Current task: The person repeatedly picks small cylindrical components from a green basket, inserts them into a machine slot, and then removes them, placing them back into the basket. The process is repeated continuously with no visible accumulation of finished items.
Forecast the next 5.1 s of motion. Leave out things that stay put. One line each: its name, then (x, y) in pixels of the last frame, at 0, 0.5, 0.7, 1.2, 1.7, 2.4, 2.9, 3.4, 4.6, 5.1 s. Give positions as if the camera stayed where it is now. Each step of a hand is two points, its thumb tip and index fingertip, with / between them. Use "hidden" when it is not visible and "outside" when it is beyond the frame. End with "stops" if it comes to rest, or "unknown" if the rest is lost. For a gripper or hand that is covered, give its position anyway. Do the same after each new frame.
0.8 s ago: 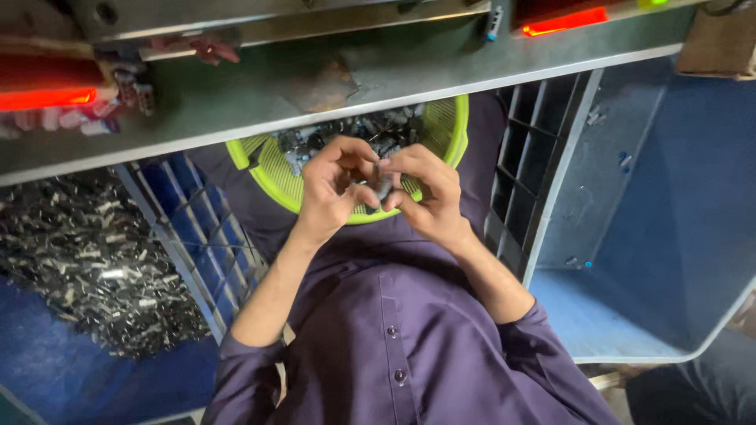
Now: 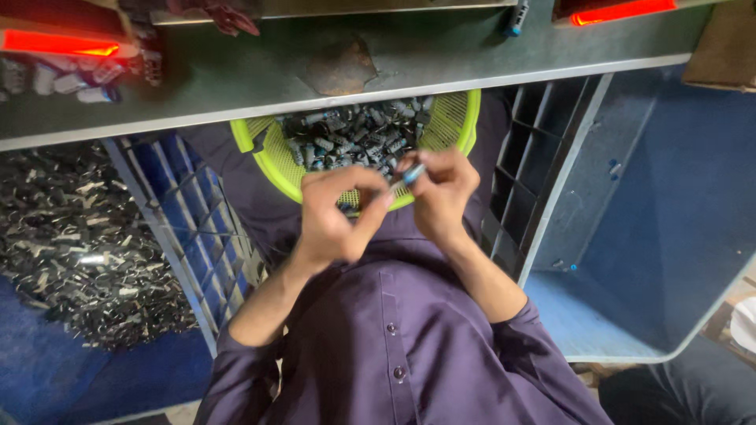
small grey cylindrical component with blue tip: (412, 174) (421, 122) (399, 120) outside hidden hidden hidden hidden hidden hidden
small grey cylindrical component with blue tip: hidden hidden hidden hidden (321, 155) (368, 165) outside outside hidden hidden
small grey cylindrical component with blue tip: hidden hidden hidden hidden hidden hidden hidden hidden (384, 157) (406, 141)
left hand: (387, 197)/(382, 193) (324, 144)/(334, 137) (326, 155)/(332, 171) (308, 165)/(308, 162) (310, 173)/(302, 165) (353, 181)/(348, 168) (331, 165)/(325, 150) (350, 125)/(352, 105) (364, 173)/(359, 169) (333, 176)/(329, 164)
right hand: (412, 162)/(424, 152) (419, 121)/(437, 107) (395, 126)/(421, 109) outside (344, 141)/(343, 117) (367, 162)/(394, 147) outside outside (384, 158)/(405, 146) (399, 140)/(426, 127)

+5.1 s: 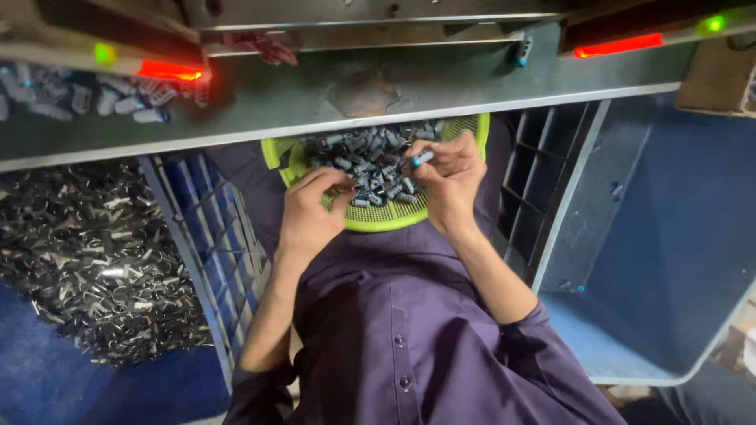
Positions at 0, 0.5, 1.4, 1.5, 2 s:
left hand: (351, 190)/(348, 179) (338, 144)/(336, 139) (349, 138)/(349, 128) (348, 156)/(357, 137) (375, 192)/(368, 177)
right hand: (414, 157)/(439, 146) outside (404, 147)/(398, 152) (402, 160)/(401, 159) (403, 166)/(405, 160)

